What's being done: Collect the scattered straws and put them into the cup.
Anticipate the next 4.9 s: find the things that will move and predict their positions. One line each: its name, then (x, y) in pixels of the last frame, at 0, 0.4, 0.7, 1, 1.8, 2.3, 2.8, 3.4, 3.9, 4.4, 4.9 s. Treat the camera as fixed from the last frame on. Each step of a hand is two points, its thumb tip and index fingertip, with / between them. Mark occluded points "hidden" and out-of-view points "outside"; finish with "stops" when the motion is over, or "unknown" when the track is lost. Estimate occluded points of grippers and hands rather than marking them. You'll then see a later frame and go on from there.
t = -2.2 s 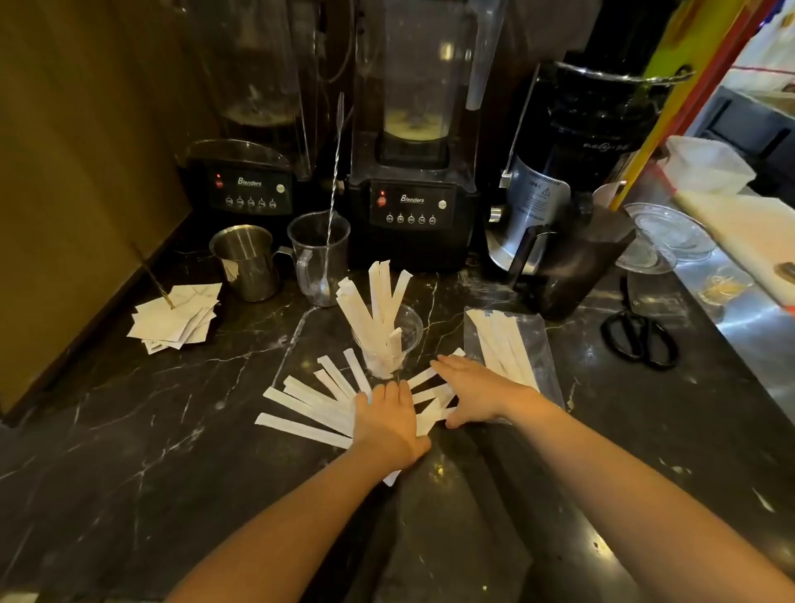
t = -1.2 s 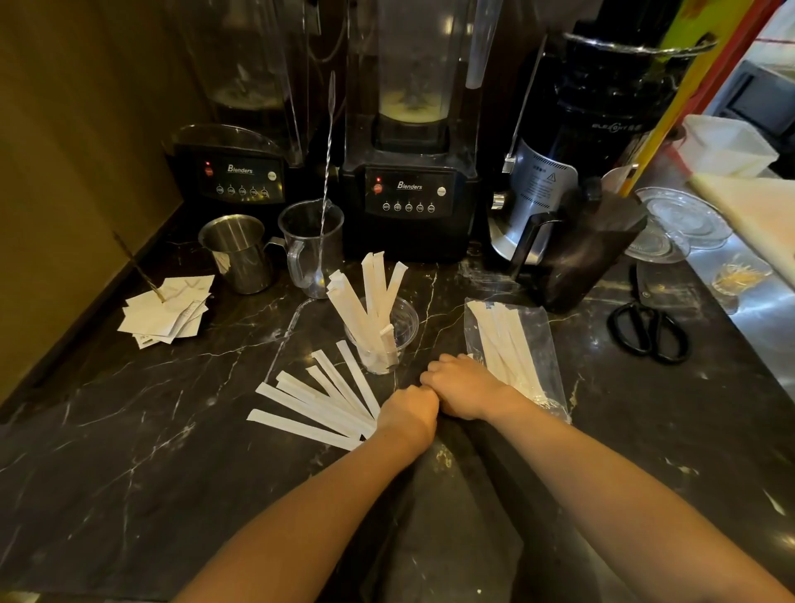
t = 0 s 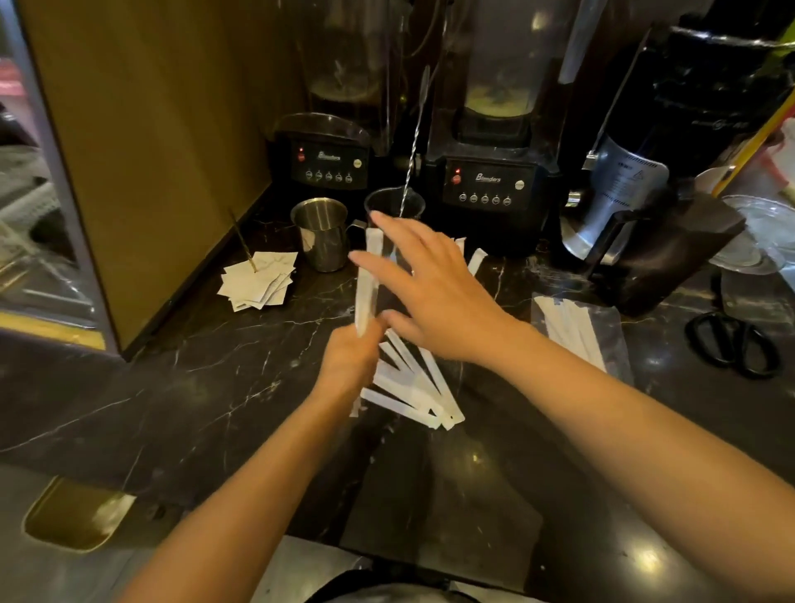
bunch of paper-wrapped straws: (365, 311) (315, 353) (317, 358) (313, 363) (326, 367) (361, 319) (391, 287) (418, 323) (414, 319) (430, 324) (424, 344)
left hand: (385, 312)/(387, 339) (341, 334)/(344, 359) (339, 338)/(341, 365) (336, 342)/(334, 369) (348, 353)/(341, 373) (372, 315)/(373, 307) (411, 299)/(411, 277) (439, 322)/(445, 312) (443, 309)/(446, 316) (464, 322)/(462, 320) (460, 352)/(459, 344)
right hand: (388, 310)/(358, 253) (379, 395)/(406, 337) (381, 403)/(420, 348) (376, 403)/(408, 356) (413, 384)/(411, 370) (380, 324)/(384, 317) unknown

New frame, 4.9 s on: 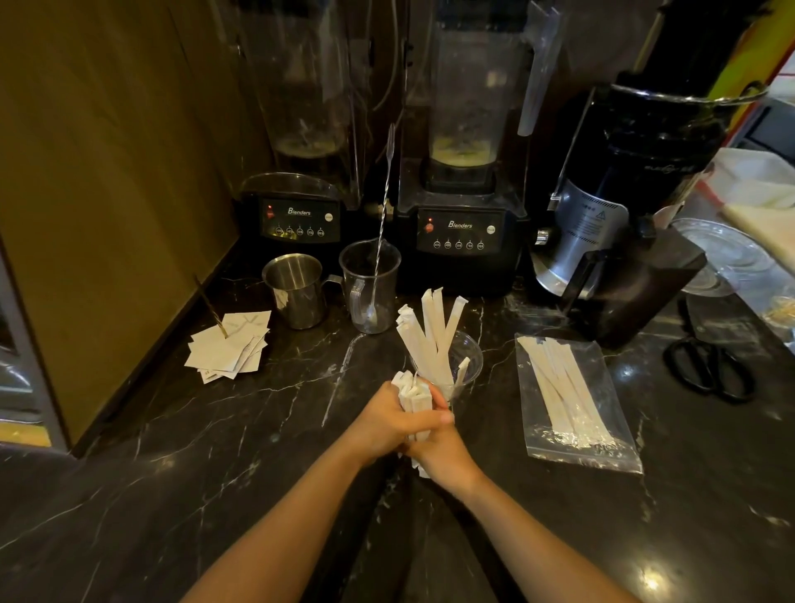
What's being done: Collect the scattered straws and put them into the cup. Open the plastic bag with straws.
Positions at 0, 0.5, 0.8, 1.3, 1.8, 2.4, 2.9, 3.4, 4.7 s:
bunch of paper-wrapped straws: (416, 414) (438, 335) (478, 228) (457, 334) (454, 344) stops
left hand: (454, 417)/(452, 410) (477, 301)/(484, 292) (510, 184)/(530, 168) (471, 304)/(473, 287) (460, 301)/(469, 283) (467, 313)/(465, 264) (600, 320)/(595, 258) (603, 447)/(596, 389) (590, 431)/(578, 427)
right hand: (371, 425)/(385, 401) (412, 338)/(401, 325) (436, 248)/(425, 251) (444, 312)/(438, 299) (460, 308)/(451, 306) (461, 319)/(491, 266) (591, 329)/(633, 272) (609, 432)/(641, 386) (606, 422)/(607, 424)

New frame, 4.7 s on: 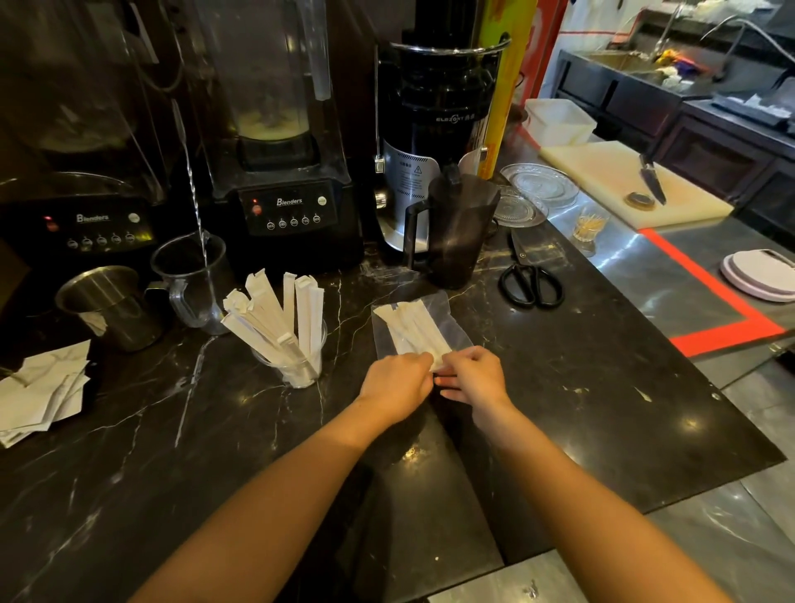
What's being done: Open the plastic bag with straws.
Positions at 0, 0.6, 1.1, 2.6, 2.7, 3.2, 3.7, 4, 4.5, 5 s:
clear plastic zip bag: (420, 338) (419, 362) (405, 373) (407, 368) (407, 367) (401, 359) (405, 351) (407, 337) (414, 327) (442, 334)
bunch of paper-wrapped straws: (415, 333) (417, 374) (405, 383) (406, 375) (407, 373) (400, 368) (401, 352) (408, 337) (417, 330) (448, 335)
left hand: (431, 367)/(425, 366) (429, 313)/(424, 328) (418, 302)/(429, 332) (415, 309)/(419, 324) (415, 306)/(417, 320) (413, 292)/(414, 318) (405, 306)/(393, 307) (374, 288)/(366, 289) (381, 271)/(371, 267) (443, 280)/(440, 276)
right hand: (445, 354)/(446, 356) (414, 288)/(404, 307) (390, 323)/(402, 329) (406, 314)/(403, 325) (408, 313)/(403, 326) (405, 302)/(399, 319) (425, 304)/(426, 318) (457, 299)/(462, 313) (476, 306)/(486, 319) (468, 286)/(411, 312)

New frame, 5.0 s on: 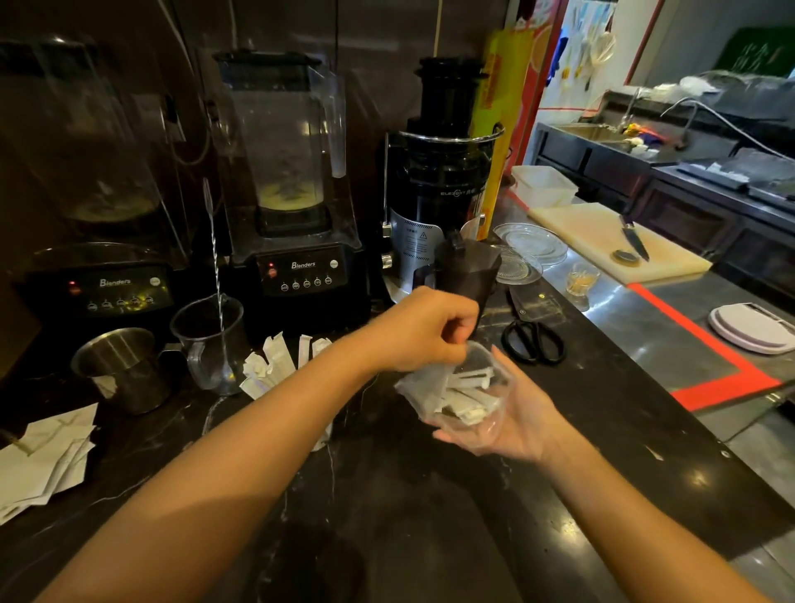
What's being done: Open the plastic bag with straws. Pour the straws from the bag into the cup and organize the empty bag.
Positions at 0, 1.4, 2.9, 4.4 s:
clear plastic zip bag: (460, 398) (287, 295) (301, 228) (423, 418)
bunch of paper-wrapped straws: (465, 398) (285, 280) (302, 379) (302, 379)
left hand: (461, 346)/(461, 345) (279, 272)/(279, 239) (245, 156)/(264, 162) (399, 428)/(395, 399)
right hand: (480, 349)/(427, 375) (274, 276)/(266, 233) (359, 232)/(343, 236) (449, 429)/(457, 422)

